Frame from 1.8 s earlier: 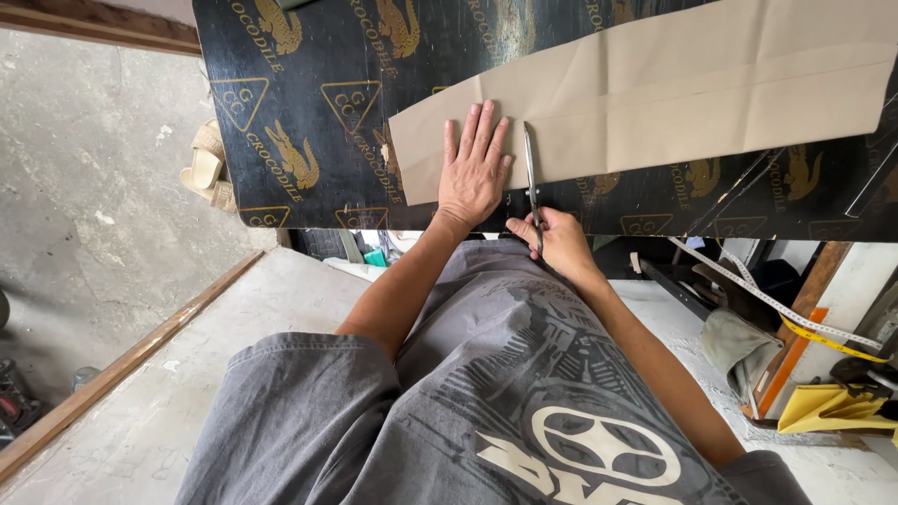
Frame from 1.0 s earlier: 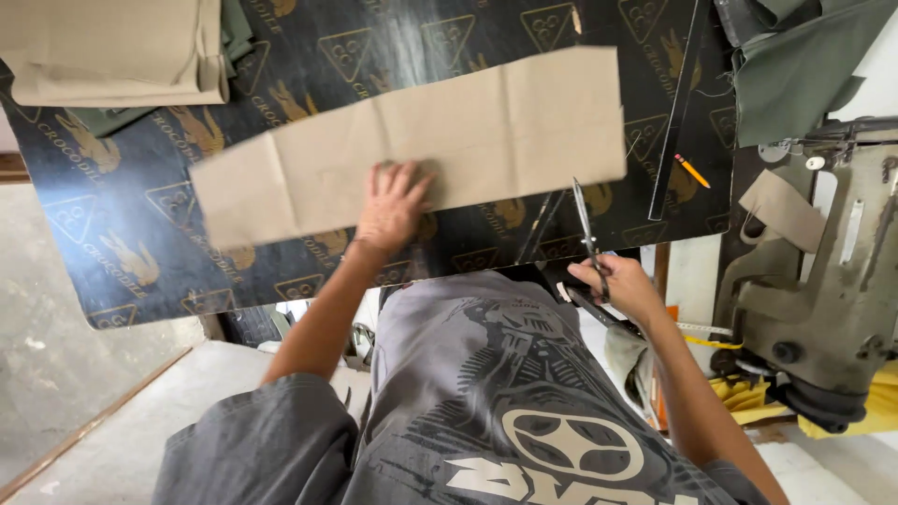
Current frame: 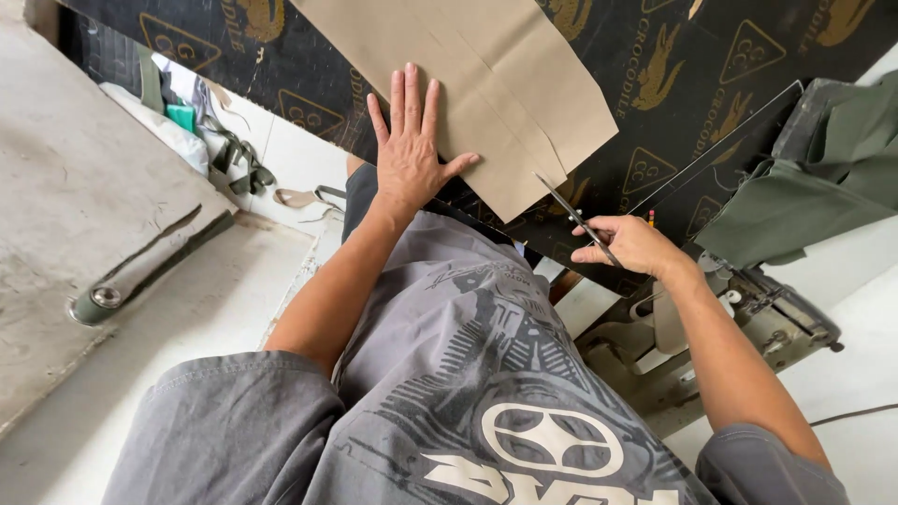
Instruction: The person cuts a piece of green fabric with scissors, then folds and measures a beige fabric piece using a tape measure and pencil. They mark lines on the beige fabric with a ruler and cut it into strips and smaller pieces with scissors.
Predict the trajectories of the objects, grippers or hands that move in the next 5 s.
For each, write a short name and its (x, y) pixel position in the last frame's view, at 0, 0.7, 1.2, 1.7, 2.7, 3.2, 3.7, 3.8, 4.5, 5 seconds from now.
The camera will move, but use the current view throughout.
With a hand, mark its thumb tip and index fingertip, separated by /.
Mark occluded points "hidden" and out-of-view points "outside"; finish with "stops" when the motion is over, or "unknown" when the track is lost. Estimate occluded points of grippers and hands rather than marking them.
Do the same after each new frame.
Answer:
metal tailor's scissors: (578, 219) (575, 208) (562, 191) (546, 174) (506, 131) (484, 110) (489, 120) (478, 105) (452, 72) (428, 46)
long beige fabric panel: (421, 42) (440, 67) (443, 57) (442, 49) (424, 24) (420, 7) outside outside outside outside
left hand: (484, 155)/(433, 79) (484, 157)/(438, 80) (483, 156)/(438, 79) (481, 156)/(438, 79) (477, 161)/(437, 78) (475, 161)/(436, 78) (474, 160)/(433, 78) (474, 159)/(434, 77) (387, 29)/outside (365, 7)/outside
right hand: (573, 256)/(574, 239) (569, 249)/(579, 242) (552, 233)/(568, 225) (531, 220)/(566, 216) (491, 182)/(527, 179) (468, 160)/(506, 158) (487, 171)/(512, 164) (470, 158)/(500, 152) (447, 126)/(488, 118) (421, 104)/(466, 95)

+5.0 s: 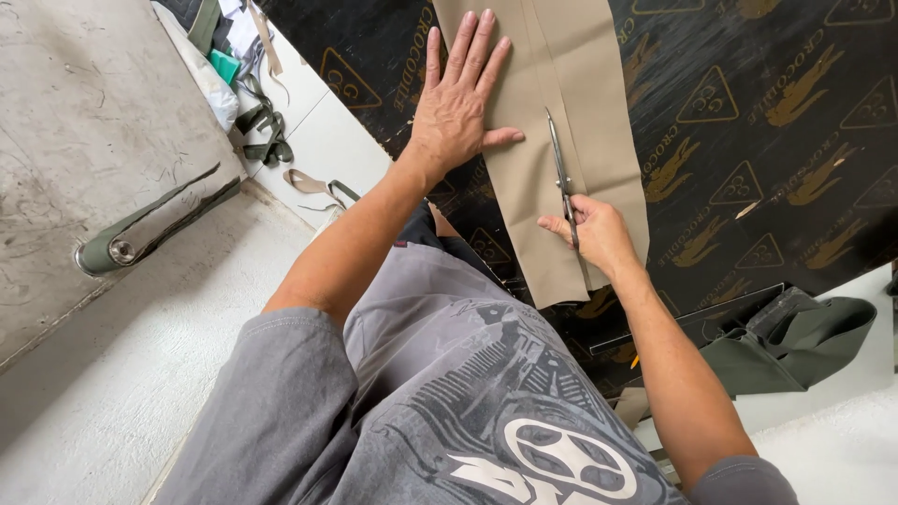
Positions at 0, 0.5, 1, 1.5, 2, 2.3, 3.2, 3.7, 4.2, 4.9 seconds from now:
metal tailor's scissors: (563, 182) (557, 154) (549, 135) (539, 105) (533, 77) (525, 56) (572, 173) (517, 205) (513, 69) (587, 164)
long beige fabric panel: (554, 84) (549, 57) (550, 42) (547, 21) (551, 9) outside (561, 49) (560, 88) (529, 18) (544, 15)
beige fabric strip: hidden hidden hidden hidden hidden hidden (502, 205) (501, 216) (485, 172) (505, 162)
left hand: (534, 141)/(509, 38) (527, 124)/(506, 31) (522, 92)/(504, 5) (520, 96)/(501, 11) (517, 99)/(500, 12) (515, 100)/(498, 12) (498, 135)/(478, 56) (477, 79)/outside (460, 67)/outside (460, 36)/outside
right hand: (537, 221)/(577, 231) (530, 198)/(575, 206) (522, 178)/(566, 187) (510, 151)/(549, 161) (502, 128)/(544, 137) (494, 111)/(539, 118) (546, 208)/(571, 209) (493, 237)/(502, 247) (502, 122)/(513, 129) (550, 202)/(577, 224)

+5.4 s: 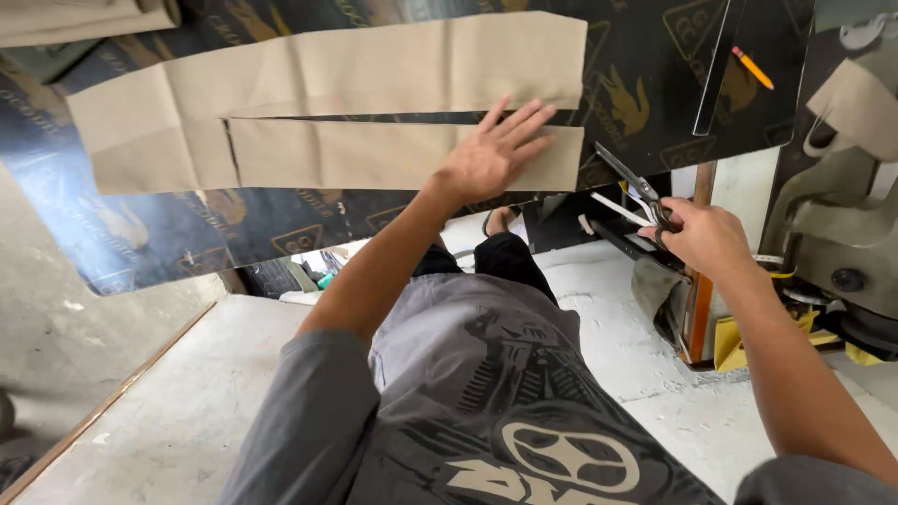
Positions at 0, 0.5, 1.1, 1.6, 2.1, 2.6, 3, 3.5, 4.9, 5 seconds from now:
metal tailor's scissors: (641, 188) (643, 186) (606, 267) (464, 255) (458, 265) (450, 254) (453, 240) (454, 233) (480, 235) (472, 236)
long beige fabric panel: (344, 73) (399, 75) (392, 64) (385, 53) stops
beige fabric strip: (400, 154) (450, 144) (461, 104) (470, 68) (492, 103) (491, 128) (486, 122) (492, 117) (515, 127) (514, 130)
left hand: (533, 162)/(554, 138) (578, 150)/(590, 103) unknown
right hand: (647, 228)/(666, 199) (659, 218)/(662, 175) (585, 297)/(596, 277) (442, 288)/(445, 274) (447, 295)/(437, 309) (453, 284)/(428, 282) (475, 264)/(446, 282) (459, 254)/(445, 273) (498, 259)/(463, 270) (475, 255)/(463, 274)

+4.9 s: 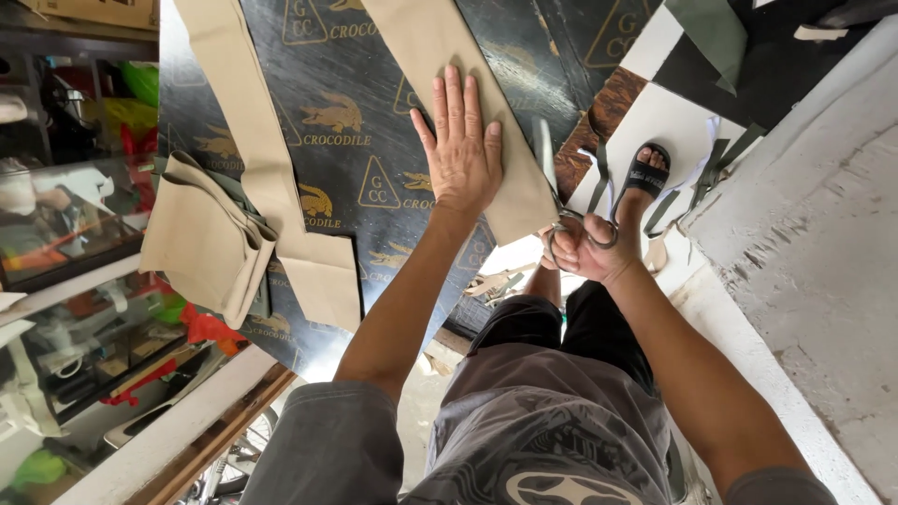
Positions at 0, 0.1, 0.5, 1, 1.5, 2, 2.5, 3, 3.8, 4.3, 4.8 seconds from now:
metal tailor's scissors: (558, 205) (560, 209) (553, 192) (548, 180) (560, 177) (557, 163) (565, 153) (565, 153) (574, 149) (619, 12) outside
beige fabric strip: (456, 91) (458, 93) (472, 100) (475, 98) (501, 116) (505, 122) (510, 117) (520, 134) (526, 157) (519, 150) (434, 10)
left hand: (496, 121)/(469, 77) (497, 122)/(470, 77) (514, 148)/(493, 102) (526, 170)/(509, 122) (515, 126)/(492, 78) (526, 153)/(503, 105) (522, 114)/(498, 65) (534, 152)/(511, 103) (536, 138)/(517, 86) (534, 141)/(512, 93) outside
right hand: (596, 214)/(575, 252) (574, 227)/(587, 253) (566, 222)/(565, 247) (559, 212)/(567, 236) (559, 200)/(558, 229) (564, 195)/(573, 217) (574, 190)/(570, 212) (565, 185)/(574, 212) (604, 166)/(566, 197) (579, 50)/(594, 78) (486, 87)/(454, 36)

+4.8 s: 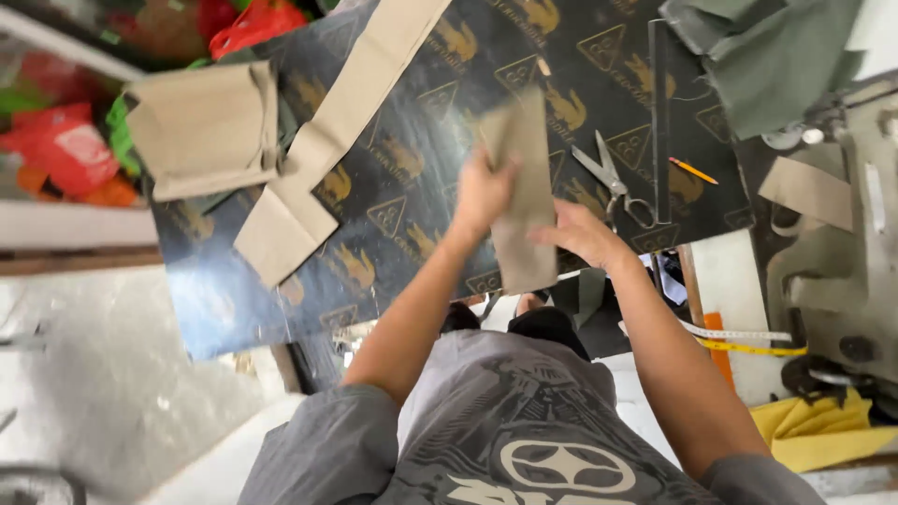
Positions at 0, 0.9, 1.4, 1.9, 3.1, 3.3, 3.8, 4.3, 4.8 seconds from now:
metal tailor's scissors: (615, 184) (615, 184) (615, 184) (615, 184) (615, 184) (607, 183) (611, 183) (497, 226) (360, 254)
long beige fabric panel: (334, 126) (334, 126) (334, 126) (334, 126) (372, 147) (389, 161) (369, 148) stops
beige fabric strip: (522, 189) (474, 221) (486, 221) (469, 211) (193, 131) stops
left hand: (518, 158)/(503, 152) (538, 241)/(508, 203) (424, 234)/(396, 216) (497, 234)/(497, 220) (338, 243)/(317, 228) (366, 265)/(343, 248) (345, 269)/(319, 262) stops
right hand: (520, 239)/(521, 207) (494, 196)/(505, 206) (512, 210)/(525, 208) (472, 211)/(482, 218) (572, 211)/(575, 192) (599, 226)/(605, 202) (606, 217)/(613, 201) (488, 253)/(491, 258) (350, 286)/(367, 275)

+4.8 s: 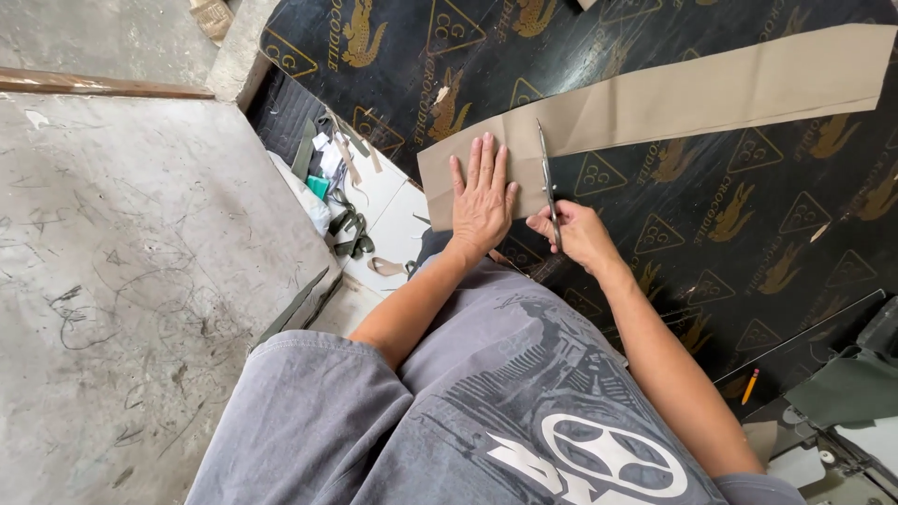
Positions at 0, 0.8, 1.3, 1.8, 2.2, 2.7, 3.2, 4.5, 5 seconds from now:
metal tailor's scissors: (549, 188) (589, 150) (725, 404) (753, 387) stops
long beige fabric panel: (659, 105) (728, 97) (750, 294) stops
small beige fabric piece: hidden (487, 164) (594, 212) (641, 261) (614, 231) (623, 233) (626, 227) (621, 221) (634, 210)
left hand: (517, 183)/(503, 145) (510, 182)/(504, 140) (599, 234)/(624, 205) (632, 296)/(628, 288) (582, 213)/(579, 196) (589, 211)/(582, 199) (628, 189)/(659, 163) (574, 232)/(620, 183) outside
right hand: (525, 218)/(537, 216) (580, 157)/(564, 178) (697, 399)/(694, 411) (638, 340)/(685, 309) (632, 260)/(634, 264) (644, 268)/(644, 271) (574, 266)/(594, 246) (563, 258)/(591, 237) (630, 205)/(656, 179)

